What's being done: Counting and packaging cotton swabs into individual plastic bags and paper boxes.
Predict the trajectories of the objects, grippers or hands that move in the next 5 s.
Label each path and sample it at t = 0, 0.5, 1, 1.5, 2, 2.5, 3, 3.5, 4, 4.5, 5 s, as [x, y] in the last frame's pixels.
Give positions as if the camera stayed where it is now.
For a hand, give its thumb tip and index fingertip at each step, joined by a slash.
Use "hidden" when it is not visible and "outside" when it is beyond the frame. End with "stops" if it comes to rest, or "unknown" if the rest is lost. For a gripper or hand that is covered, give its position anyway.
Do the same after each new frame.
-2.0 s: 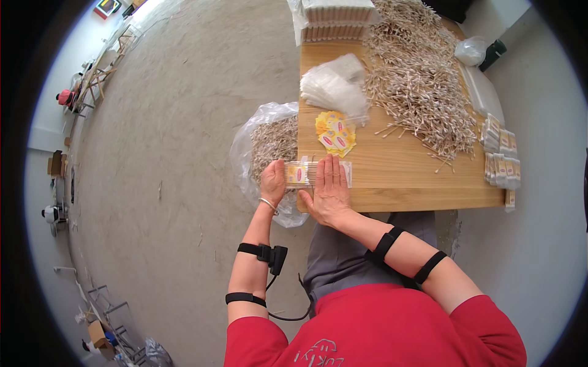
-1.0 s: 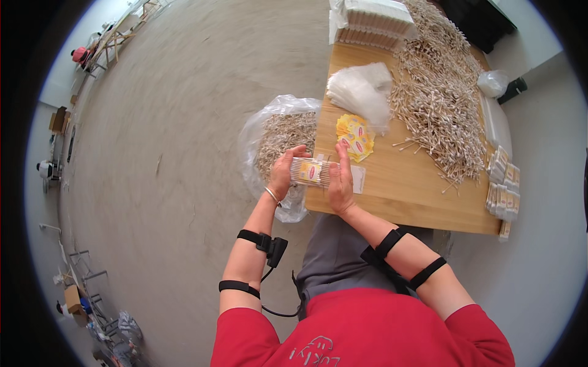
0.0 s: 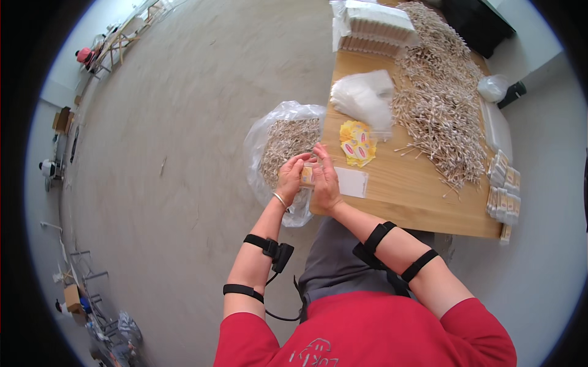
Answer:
small clear swab bag with yellow label: [309, 174] [296, 173] stops
left hand: [301, 158]/[309, 153] [332, 168]/[333, 148] [391, 186]/[396, 174] [391, 181]/[394, 176] [389, 184]/[395, 176] [390, 181]/[392, 167] [392, 180]/[395, 172] [388, 183]/[395, 178] [391, 187]/[396, 164] [392, 181]/[396, 171] [392, 184]/[395, 181]
right hand: [314, 165]/[315, 149] [399, 163]/[403, 150] [436, 185]/[443, 176] [402, 156]/[400, 145] [395, 169]/[395, 161] [422, 180]/[427, 170] [418, 177]/[419, 175] [408, 172]/[408, 170] [400, 154]/[402, 151] [417, 192]/[419, 183] [420, 171]/[421, 168]

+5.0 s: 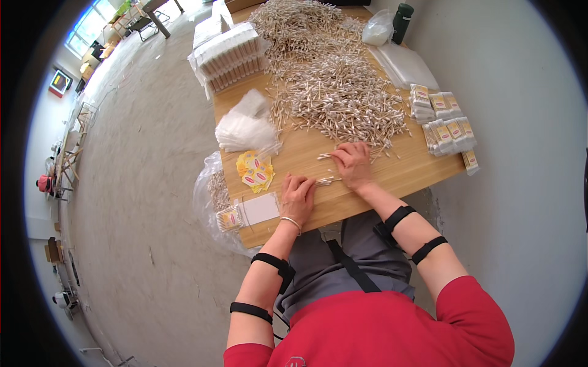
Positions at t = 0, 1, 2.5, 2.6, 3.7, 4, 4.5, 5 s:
bunch of cotton swabs: [324, 181] [313, 183] [322, 184] [322, 184] [323, 182] [309, 183] [310, 181] [302, 184]
left hand: [312, 185]/[313, 181] [314, 187]/[310, 173] [318, 188]/[317, 182] [318, 188]/[316, 183] [328, 184]/[307, 159] [295, 175]/[285, 161] [282, 173]/[282, 161] [277, 173]/[282, 162]
right hand: [334, 157]/[334, 154] [321, 177]/[314, 174] [324, 178]/[324, 175] [324, 177]/[325, 175] [367, 178]/[360, 164] [318, 187]/[315, 161] [316, 185]/[321, 153] [310, 177]/[309, 158]

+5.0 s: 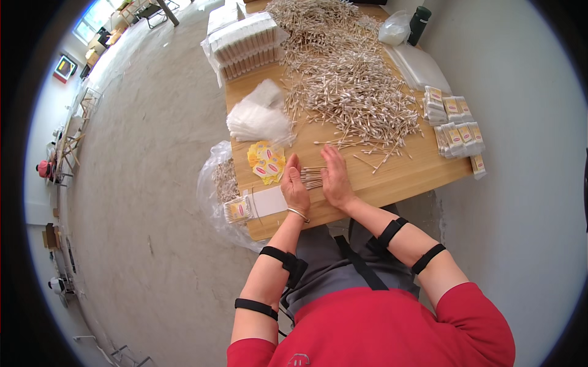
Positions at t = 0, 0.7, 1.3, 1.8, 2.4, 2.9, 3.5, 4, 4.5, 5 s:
right hand: [320, 171]/[320, 152] [310, 201]/[312, 165] [327, 172]/[327, 150] [319, 170]/[316, 152] [308, 204]/[311, 170] [326, 170]/[326, 150] [320, 172]/[319, 154] [323, 196]/[318, 163] [319, 177]/[321, 154] [313, 202]/[317, 171]

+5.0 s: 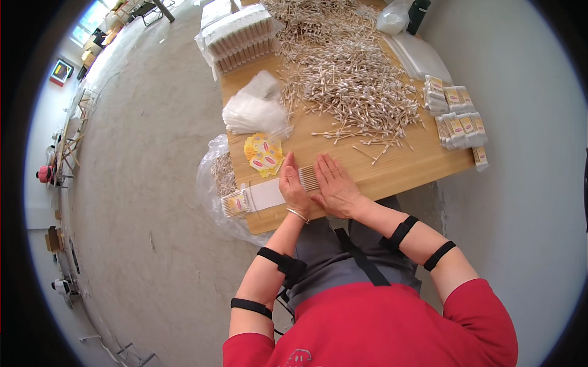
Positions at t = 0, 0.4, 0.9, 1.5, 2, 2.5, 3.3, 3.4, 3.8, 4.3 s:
left hand: [285, 166]/[289, 153] [303, 179]/[297, 162] [322, 209]/[313, 187] [323, 207]/[313, 183] [322, 203]/[312, 179] [321, 198]/[310, 175] [313, 194]/[306, 170] [313, 193]/[305, 168] [311, 190]/[303, 169] [303, 177]/[295, 161]
right hand: [314, 194]/[318, 162] [309, 204]/[317, 163] [312, 208]/[317, 163] [315, 206]/[318, 163] stops

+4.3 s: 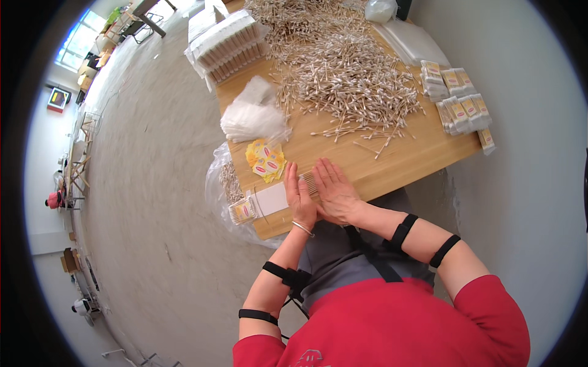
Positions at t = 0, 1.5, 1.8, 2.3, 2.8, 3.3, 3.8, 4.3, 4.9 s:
bunch of cotton swabs: [310, 184] [270, 200] [263, 203] [259, 202] hidden hidden hidden hidden hidden
bunch of cotton swabs: hidden hidden hidden hidden hidden hidden [320, 160] [322, 167] [332, 172]
left hand: [305, 179]/[296, 163] [236, 202]/[235, 194] [234, 202]/[238, 192] [224, 203]/[235, 190] [232, 201]/[243, 189] [228, 201]/[219, 197] [320, 178]/[313, 158] [315, 176]/[313, 166] [321, 177]/[320, 173]
right hand: [313, 204]/[316, 167] [274, 220]/[277, 184] [264, 224]/[266, 188] [252, 212]/[256, 178] [240, 208]/[241, 183] [300, 165]/[304, 139] [328, 166]/[325, 150] [324, 137]/[322, 125] [329, 147]/[329, 143]

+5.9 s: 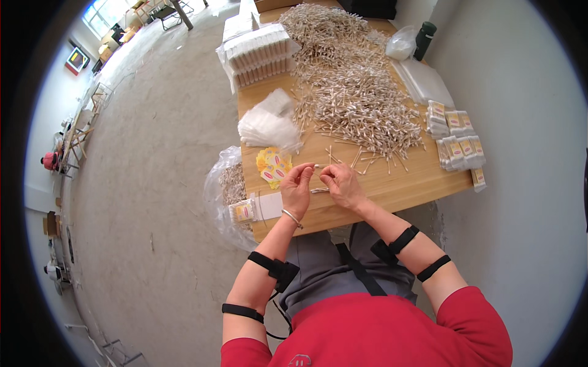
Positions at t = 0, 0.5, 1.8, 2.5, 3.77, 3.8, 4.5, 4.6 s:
bunch of cotton swabs: [319, 191] hidden hidden hidden [339, 175] [339, 176] [332, 180] [332, 179]
single cotton swab: [318, 166] [314, 189] [313, 189] [311, 188] hidden hidden hidden hidden
left hand: [309, 168]/[311, 165] [307, 179]/[308, 181] [306, 180]/[310, 180] [314, 190]/[314, 189] [333, 185]/[332, 163] [334, 184]/[333, 162] [321, 184]/[320, 173] [319, 181]/[319, 174]
right hand: [321, 177]/[323, 176] [316, 192]/[317, 192] [317, 190]/[316, 199] [319, 190]/[319, 201] [358, 171]/[358, 163] [358, 171]/[358, 163] [344, 188]/[348, 175] [345, 186]/[349, 175]

